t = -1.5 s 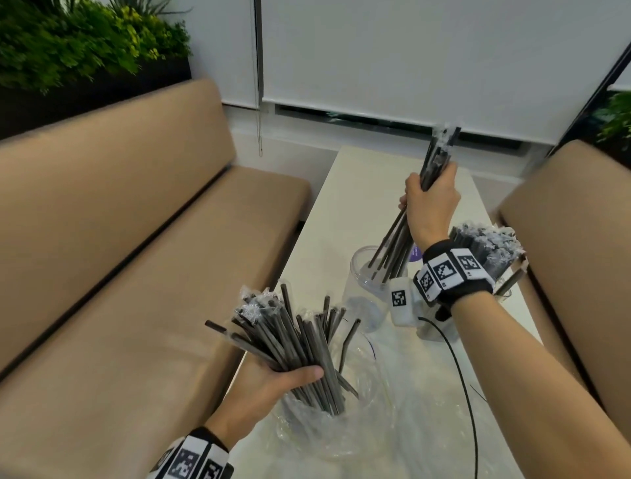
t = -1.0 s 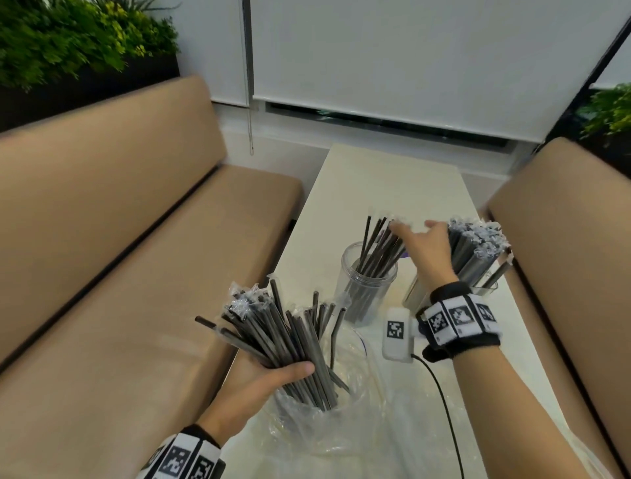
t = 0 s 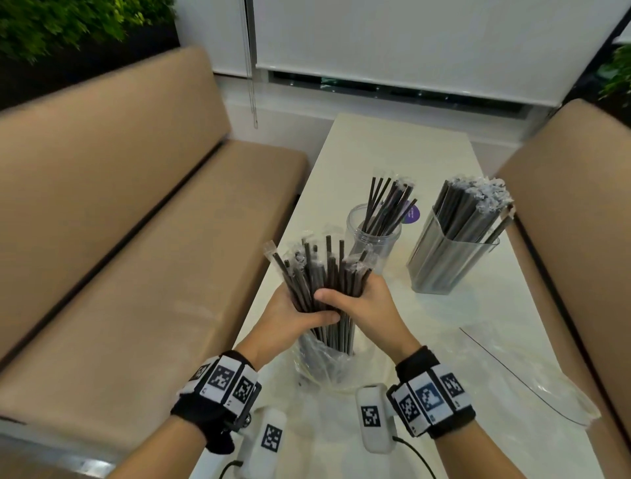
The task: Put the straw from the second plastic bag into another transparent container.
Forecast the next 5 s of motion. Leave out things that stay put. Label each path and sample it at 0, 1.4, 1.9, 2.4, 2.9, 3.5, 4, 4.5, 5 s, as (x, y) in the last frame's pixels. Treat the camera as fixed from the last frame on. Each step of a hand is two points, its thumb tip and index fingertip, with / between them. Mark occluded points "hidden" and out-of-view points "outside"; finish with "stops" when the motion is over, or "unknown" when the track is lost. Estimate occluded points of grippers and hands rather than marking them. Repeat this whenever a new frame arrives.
thick bunch of wrapped black straws: (338, 294) (408, 231) (483, 109) (430, 163) (430, 166) (434, 151) (445, 150) (445, 137) (444, 153)
bunch of wrapped black straws: (310, 296) (312, 288) (307, 289) (309, 281) (304, 281) (320, 280) (331, 337) (334, 342) (334, 342)
clear plastic straw bag: (333, 363) (346, 339) (339, 331) (342, 323) (338, 322) (341, 325) (340, 353) stops
left hand: (337, 315)/(334, 277) (337, 285)/(328, 264) (333, 291)/(326, 271) (331, 295)/(327, 279) (325, 295)/(322, 280) (340, 285)/(330, 279) (335, 290)/(306, 289) (403, 237)/(382, 173) (406, 237)/(388, 192)
right hand: (320, 289)/(320, 270) (398, 196)/(387, 212) (496, 66)/(506, 68) (449, 136)/(459, 132) (446, 141)/(478, 127) (452, 109)/(476, 99) (464, 110)/(507, 93) (458, 110)/(488, 91) (454, 121)/(480, 102)

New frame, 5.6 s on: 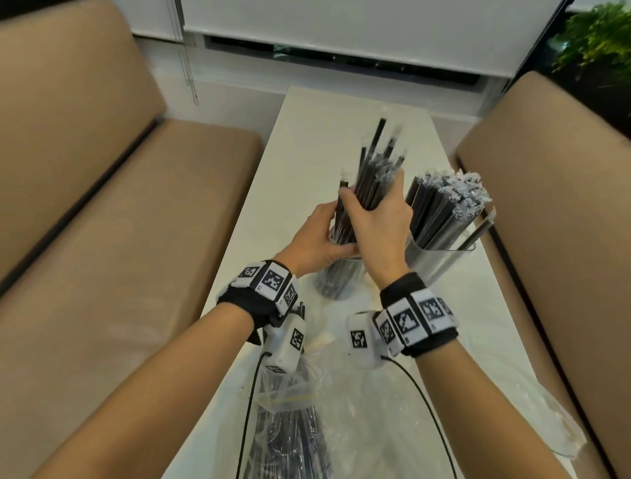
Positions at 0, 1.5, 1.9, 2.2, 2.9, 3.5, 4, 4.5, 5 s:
thick bunch of wrapped black straws: (362, 205) (358, 242) (358, 242) (358, 242) (358, 242) (358, 242) (358, 242) hidden hidden
bunch of wrapped black straws: (288, 425) (288, 425) (288, 395) (305, 356) (404, 273) (484, 148) (426, 159) (359, 210) (354, 225)
clear plastic straw bag: (304, 425) (304, 425) (287, 463) (299, 432) (339, 362) (349, 406) stops
left hand: (367, 248)/(351, 208) (258, 314)/(242, 375) (300, 375)/(299, 339) (299, 392)/(302, 340) (315, 353)/(316, 351) (304, 315)/(281, 274) (377, 258)/(351, 215) (370, 257)/(345, 218) (376, 258)/(347, 210)
right hand: (346, 186)/(380, 171) (294, 335)/(313, 330) (281, 335)/(278, 330) (302, 303)/(294, 298) (367, 245)/(359, 250) (467, 118)/(491, 108) (400, 145)/(435, 141) (333, 206)/(363, 190) (329, 180)/(354, 145)

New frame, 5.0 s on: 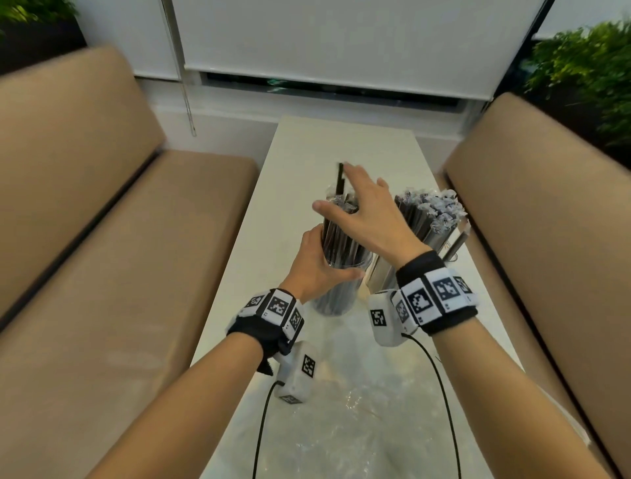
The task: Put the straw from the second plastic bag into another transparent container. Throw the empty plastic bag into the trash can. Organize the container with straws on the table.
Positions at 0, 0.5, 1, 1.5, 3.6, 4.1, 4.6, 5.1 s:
clear plastic straw bag: (350, 420) (350, 420) (350, 420) (350, 420) hidden hidden hidden outside
clear zip bag with dark seal line: (564, 415) (564, 415) (564, 415) outside hidden hidden hidden outside
left hand: (365, 271)/(336, 228) (366, 272)/(335, 230) (328, 255)/(291, 195) (540, 476)/(525, 443) unknown
right hand: (316, 202)/(337, 169) (333, 203)/(329, 198) (489, 281)/(501, 254) outside unknown

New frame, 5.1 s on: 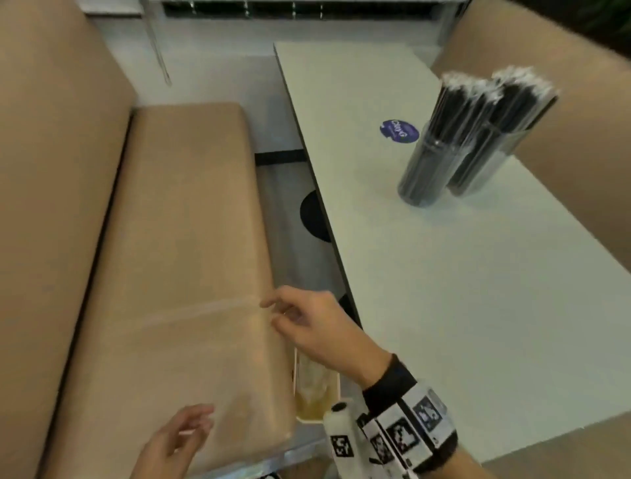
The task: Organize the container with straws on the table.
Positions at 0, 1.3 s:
bunch of wrapped black straws: (444, 138) (428, 117)
round transparent container: (431, 170) (420, 150)
square transparent container of straws: (498, 136) (473, 121)

